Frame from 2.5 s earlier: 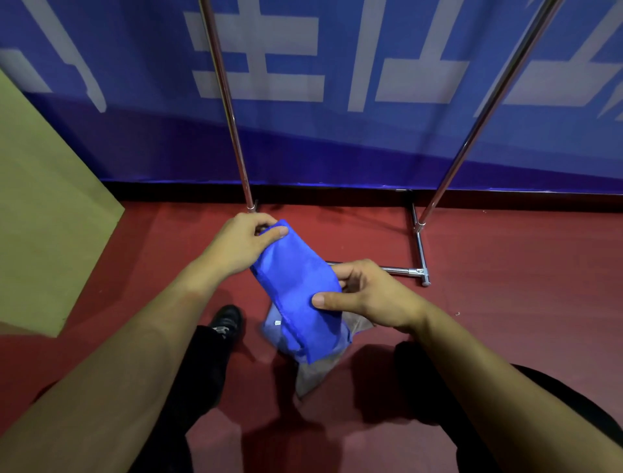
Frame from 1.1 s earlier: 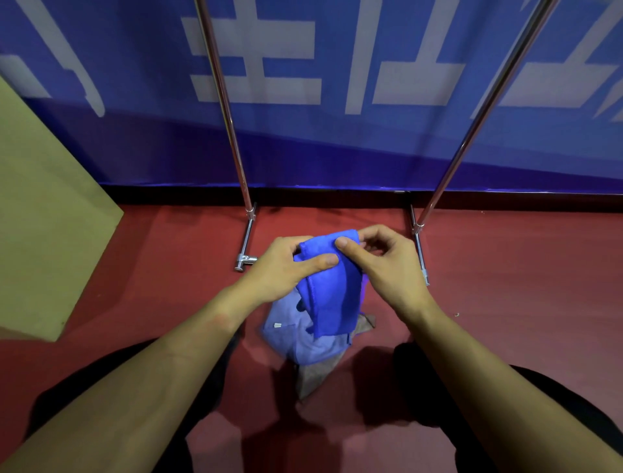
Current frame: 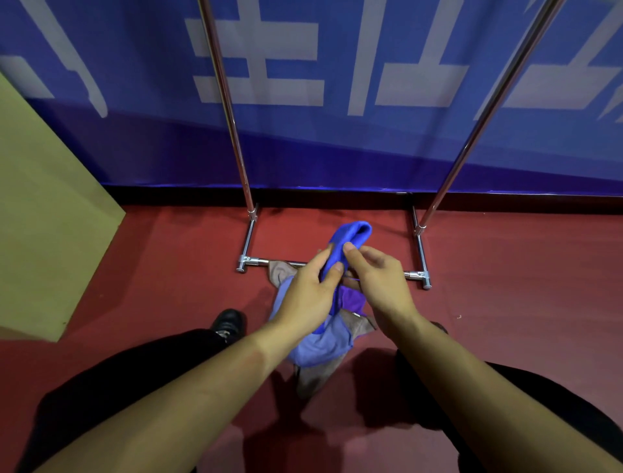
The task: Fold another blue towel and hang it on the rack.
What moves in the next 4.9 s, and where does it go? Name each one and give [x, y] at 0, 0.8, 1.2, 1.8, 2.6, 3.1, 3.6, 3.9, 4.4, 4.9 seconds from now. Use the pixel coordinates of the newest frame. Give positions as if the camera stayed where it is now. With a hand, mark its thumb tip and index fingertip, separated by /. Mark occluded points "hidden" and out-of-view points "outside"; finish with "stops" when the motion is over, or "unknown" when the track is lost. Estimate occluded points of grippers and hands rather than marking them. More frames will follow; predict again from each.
bright blue towel: [343, 249] [351, 236] [356, 165] outside outside outside outside outside outside outside
left hand: [337, 263]/[343, 244] [355, 261]/[363, 254] [359, 140]/[368, 123] outside outside outside outside outside outside outside
right hand: [345, 247]/[334, 251] [352, 238]/[349, 250] [412, 109]/[394, 133] outside outside outside outside outside outside outside

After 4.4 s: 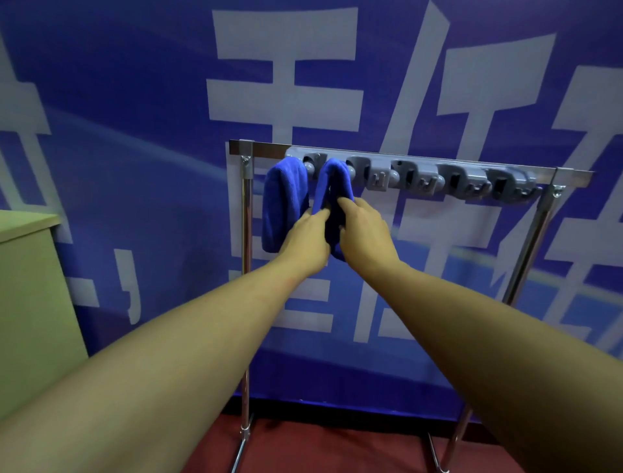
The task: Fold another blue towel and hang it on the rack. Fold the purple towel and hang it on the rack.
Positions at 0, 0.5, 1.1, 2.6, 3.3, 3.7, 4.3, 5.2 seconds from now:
bright blue towel: [334, 195] [329, 210] stops
left hand: [316, 239]/[332, 219] [321, 255]/[319, 215] outside outside outside outside outside outside
right hand: [353, 228]/[341, 213] [348, 245]/[352, 212] outside outside outside outside outside outside

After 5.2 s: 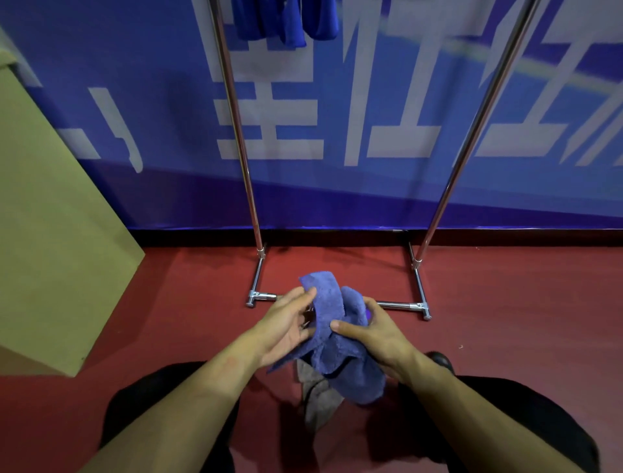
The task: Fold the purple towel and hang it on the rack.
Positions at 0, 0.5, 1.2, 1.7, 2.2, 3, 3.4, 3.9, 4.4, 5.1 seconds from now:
fluffy purple-blue towel: [334, 336] [346, 329] [329, 332] [326, 303] [330, 286] [332, 300] [334, 300] [336, 296] [334, 299] [336, 294]
left hand: [318, 293]/[326, 294] [324, 322]/[325, 318] [280, 280]/[282, 287] [262, 279]/[266, 277] [256, 257]/[258, 260] [261, 260]/[266, 267] [280, 280]/[269, 257] [279, 280]/[270, 254] [270, 270]/[263, 261] [274, 274]/[269, 265]
right hand: [330, 329]/[344, 306] [357, 298]/[361, 291] [379, 298]/[384, 317] [388, 287]/[382, 293] [400, 268]/[397, 279] [412, 261]/[407, 284] [390, 284]/[399, 272] [395, 288]/[404, 263] [396, 278]/[398, 277] [397, 275]/[403, 268]

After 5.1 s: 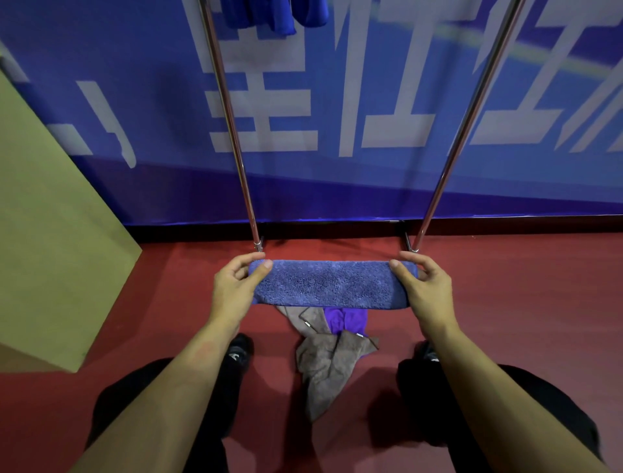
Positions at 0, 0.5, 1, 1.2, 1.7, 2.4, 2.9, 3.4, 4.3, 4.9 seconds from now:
fluffy purple-blue towel: [331, 284] [332, 281] [331, 281] [331, 281] [328, 287] [306, 339] [317, 345] [326, 342] [320, 322] [335, 319]
left hand: [269, 266]/[264, 256] [275, 275]/[267, 254] [272, 270]/[264, 255] [274, 271]/[262, 254] [267, 271]/[263, 261] [316, 316]/[318, 298] [304, 287]/[300, 273] [311, 278]/[316, 300] [320, 289]/[328, 294] [321, 289]/[320, 284]
right hand: [391, 264]/[398, 257] [389, 269]/[403, 257] [390, 266]/[407, 257] [388, 268]/[408, 256] [385, 279]/[393, 273] [329, 337]/[333, 303] [325, 349]/[324, 342] [331, 311]/[327, 308] [311, 331]/[325, 277] [342, 293]/[351, 301]

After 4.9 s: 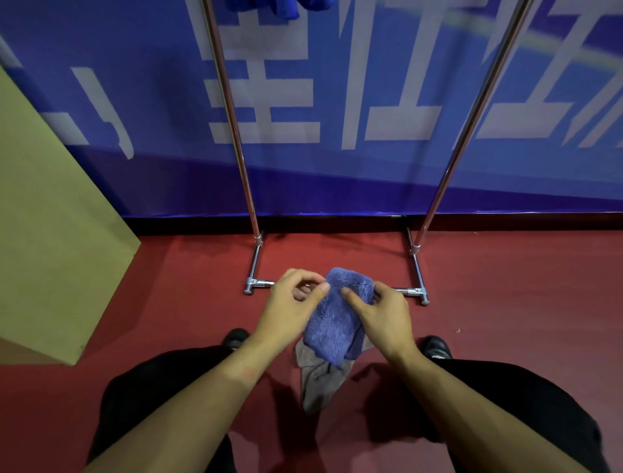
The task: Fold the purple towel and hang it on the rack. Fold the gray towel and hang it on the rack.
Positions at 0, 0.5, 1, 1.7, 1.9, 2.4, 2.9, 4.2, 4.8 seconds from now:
fluffy purple-blue towel: [337, 316] [336, 309] [345, 222] outside outside outside outside hidden hidden
fluffy gray towel: [322, 378] [322, 378] [322, 378] hidden hidden hidden hidden [331, 345] [335, 360]
left hand: [323, 285]/[322, 280] [332, 299]/[337, 301] [335, 220]/[341, 208] outside outside outside outside [320, 338]/[314, 329] [335, 349]/[331, 352]
right hand: [344, 289]/[353, 298] [345, 285]/[332, 299] [353, 217]/[341, 216] outside outside outside outside [345, 336]/[348, 326] [343, 343]/[352, 346]

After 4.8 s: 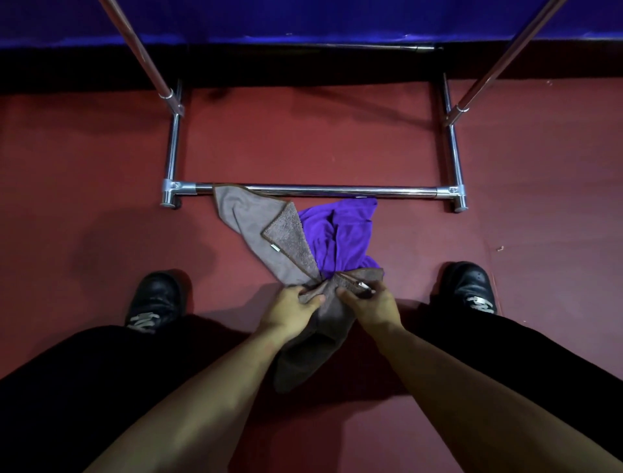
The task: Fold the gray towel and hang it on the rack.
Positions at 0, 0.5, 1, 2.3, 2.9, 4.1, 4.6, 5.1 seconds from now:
fluffy gray towel: [323, 324] [322, 317] [262, 287] [312, 266] [285, 263] [405, 289] [432, 283] [369, 248]
left hand: [322, 299]/[315, 301] [302, 292]/[327, 295] [133, 260]/[242, 237] outside/[67, 211] outside unknown
right hand: [336, 291]/[349, 288] [345, 281]/[334, 289] [289, 381]/[303, 296] [526, 242]/[497, 178] [505, 255]/[516, 290] unknown

